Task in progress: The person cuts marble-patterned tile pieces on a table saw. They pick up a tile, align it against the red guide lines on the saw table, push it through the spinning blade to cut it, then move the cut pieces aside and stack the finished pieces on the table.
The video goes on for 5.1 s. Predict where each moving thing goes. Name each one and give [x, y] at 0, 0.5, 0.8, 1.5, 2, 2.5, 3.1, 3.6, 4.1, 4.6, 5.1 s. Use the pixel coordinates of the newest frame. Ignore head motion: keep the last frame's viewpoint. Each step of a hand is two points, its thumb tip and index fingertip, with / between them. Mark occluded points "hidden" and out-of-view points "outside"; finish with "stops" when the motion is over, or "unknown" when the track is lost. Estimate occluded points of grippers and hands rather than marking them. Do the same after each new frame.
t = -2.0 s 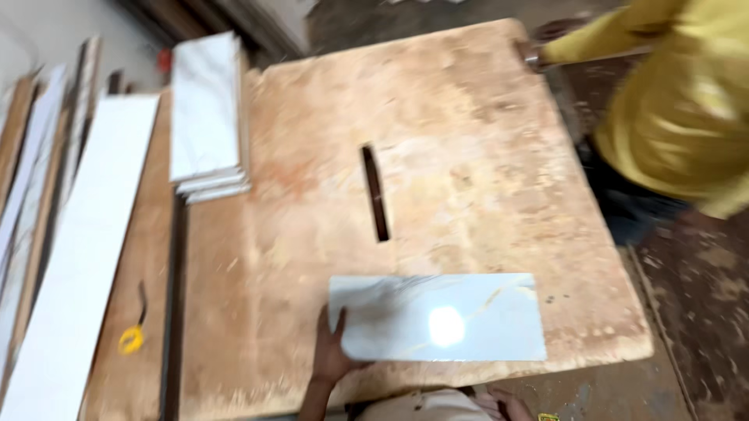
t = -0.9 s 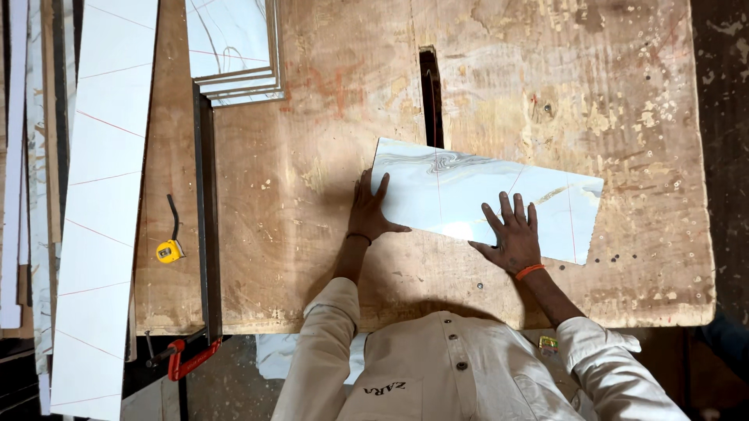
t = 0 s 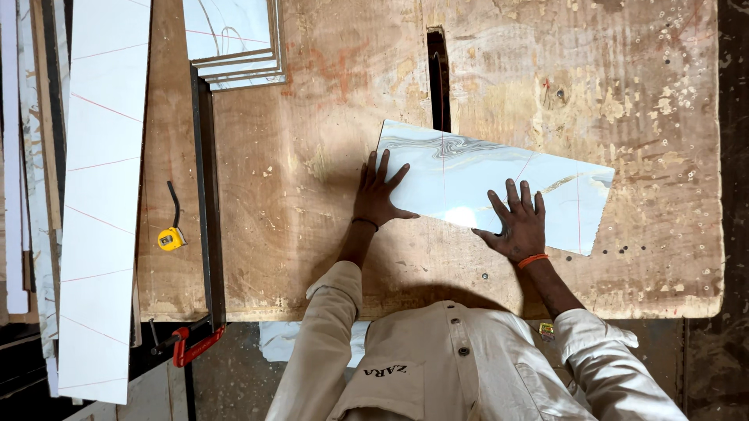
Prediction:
marble tile with gold vein: [491, 186] [492, 181] [493, 178] [492, 162] [494, 144] [492, 110] [549, 197] [457, 193] [454, 170] [454, 165] [453, 149]
left hand: [416, 218]/[408, 162] [416, 213]/[410, 157] [416, 210]/[410, 154] [417, 199]/[411, 141] [418, 181]/[411, 120] [418, 152]/[412, 85] [396, 161]/[365, 129] [431, 259]/[413, 221] [426, 233]/[413, 180] [426, 229]/[412, 175] [425, 214]/[412, 159]
right hand: [475, 233]/[490, 193] [474, 227]/[491, 188] [474, 224]/[490, 184] [473, 210]/[489, 168] [470, 192]/[487, 148] [465, 160]/[480, 113] [511, 251]/[529, 220] [490, 234]/[518, 190] [486, 213]/[515, 168] [485, 207]/[512, 161] [483, 190]/[513, 141]

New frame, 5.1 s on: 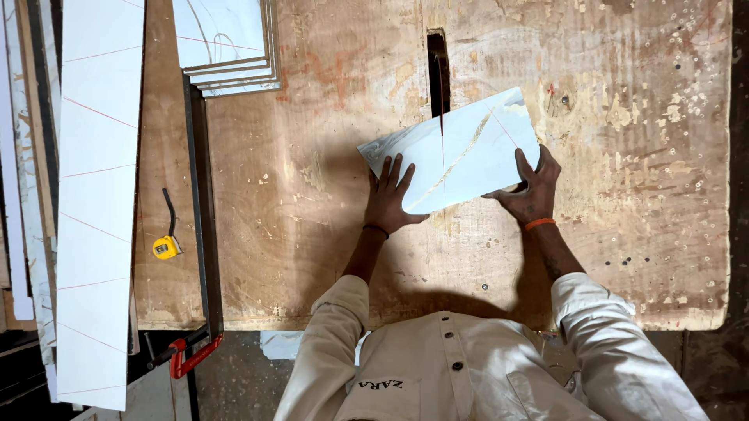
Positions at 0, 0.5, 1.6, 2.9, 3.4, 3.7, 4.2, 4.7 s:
marble tile with gold vein: [454, 153] [452, 108] [467, 236] [425, 178] [426, 163] [425, 145] [420, 100] [384, 117]
left hand: [425, 218]/[411, 163] [431, 181]/[414, 118] [354, 251]/[300, 230] [418, 224]/[410, 164] [419, 213]/[413, 151] [421, 199]/[414, 133] [420, 158]/[414, 85] [381, 165]/[376, 117]
right hand: [483, 195]/[515, 146] [476, 152]/[509, 102] [474, 273]/[500, 240] [449, 237]/[458, 179] [450, 223]/[468, 154] [448, 207]/[466, 135] [459, 156]/[488, 89] [538, 276]/[571, 262]

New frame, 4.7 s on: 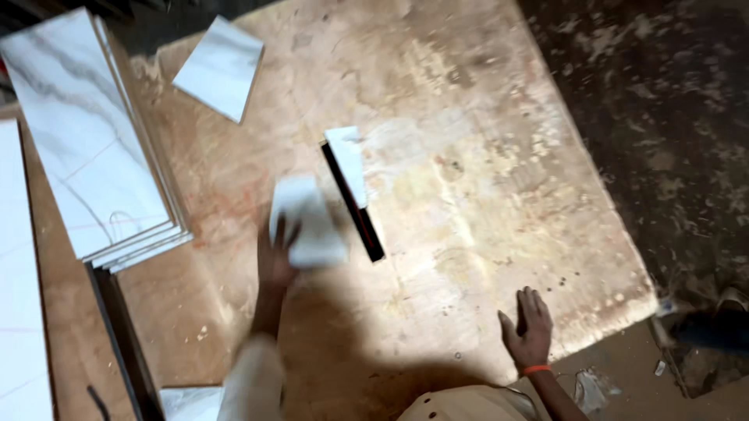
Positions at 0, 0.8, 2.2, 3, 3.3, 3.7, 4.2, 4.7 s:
marble tile with gold vein: [308, 222] [227, 413] outside stops
marble tile with wavy grey veins: [85, 134] [85, 134] [161, 207] [457, 287] [464, 257] [462, 214] [461, 209] [458, 204]
left hand: [321, 263]/[301, 222] [265, 350]/[209, 374] [205, 263]/[206, 257] [379, 355]/[341, 323] [405, 355]/[379, 318] [397, 308]/[372, 272] [380, 277]/[356, 245] [376, 266]/[354, 240]
right hand: [501, 314]/[523, 290] [504, 286]/[516, 276] [430, 327]/[420, 314] [479, 336]/[485, 294] [452, 312]/[455, 259] [430, 288]/[429, 248] [428, 282]/[429, 243] [424, 281]/[426, 240]

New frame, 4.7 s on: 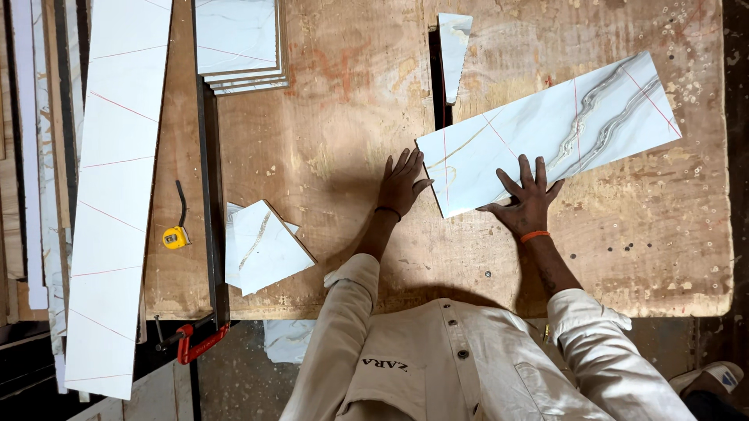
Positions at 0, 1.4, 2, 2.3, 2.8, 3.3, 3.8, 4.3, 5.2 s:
marble tile with wavy grey veins: [548, 136] [547, 110] [545, 91] [544, 81] [541, 66] [567, 17] [590, 153] [483, 251] [494, 190]
left hand: [436, 179]/[423, 148] [436, 161]/[424, 129] [437, 147]/[423, 114] [432, 129]/[423, 104] [430, 107]/[424, 82] [383, 104]/[367, 80] [434, 244]/[427, 220] [415, 273]/[389, 221] [423, 221]/[398, 161]
right hand: [477, 209]/[495, 170] [472, 192]/[492, 151] [470, 173]/[491, 134] [470, 160]/[490, 123] [470, 139]/[490, 102] [492, 71]/[522, 37] [530, 164]/[568, 103] [453, 279]/[485, 226] [495, 237]/[511, 201]

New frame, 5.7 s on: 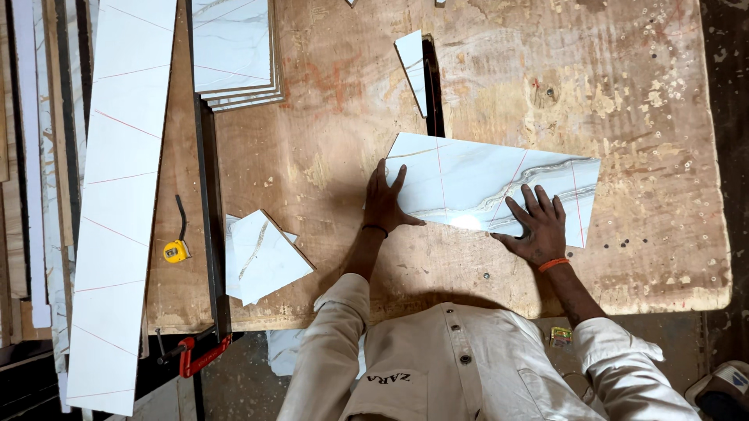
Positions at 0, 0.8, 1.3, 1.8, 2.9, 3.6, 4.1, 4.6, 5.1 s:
marble tile with wavy grey veins: [488, 189] [486, 179] [485, 162] [482, 133] [496, 242] [448, 177] [447, 172] [447, 168] [445, 155]
left hand: [421, 225]/[403, 165] [422, 217]/[401, 153] [422, 202]/[401, 136] [419, 175]/[399, 105] [314, 266]/[266, 252] [426, 242]/[404, 182] [425, 237]/[405, 175] [423, 232]/[403, 169] [423, 221]/[402, 158]
right hand: [493, 237]/[507, 201] [491, 229]/[506, 191] [488, 213]/[504, 175] [483, 184]/[499, 145] [517, 289]/[529, 245] [477, 218]/[504, 173] [475, 214]/[505, 168] [472, 209]/[504, 163] [470, 196]/[503, 147]

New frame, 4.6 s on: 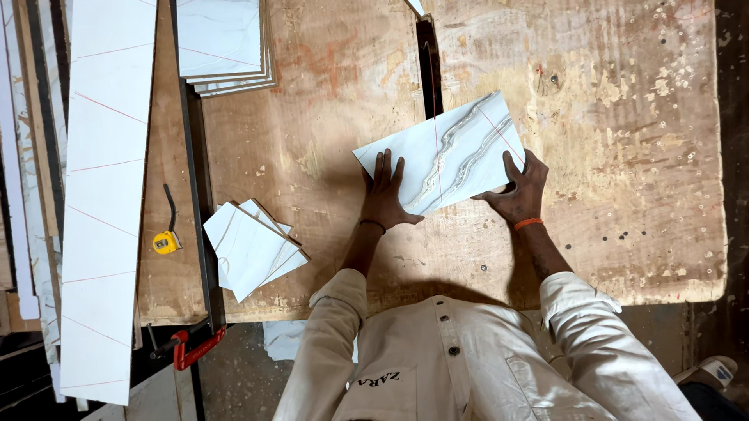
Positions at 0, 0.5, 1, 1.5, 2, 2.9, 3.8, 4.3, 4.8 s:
marble tile with wavy grey veins: [445, 156] [443, 142] [443, 115] [493, 34] [510, 75] [461, 233] [466, 197] [467, 177] [466, 173]
trapezoid white marble piece: hidden hidden hidden [388, 52] [362, 81] [237, 250] stops
left hand: [419, 221]/[400, 157] [419, 210]/[399, 145] [419, 187]/[398, 117] [402, 123]/[384, 52] [384, 129]/[334, 95] [445, 276]/[433, 248] [430, 239]/[424, 191] [426, 215]/[426, 176] [427, 213]/[425, 174]
right hand: [470, 198]/[503, 151] [468, 185]/[503, 135] [465, 155]/[501, 101] [492, 71]/[518, 29] [510, 115]/[533, 71] [456, 245]/[494, 202] [469, 248]/[482, 198] [464, 228]/[480, 180] [464, 224]/[480, 176]

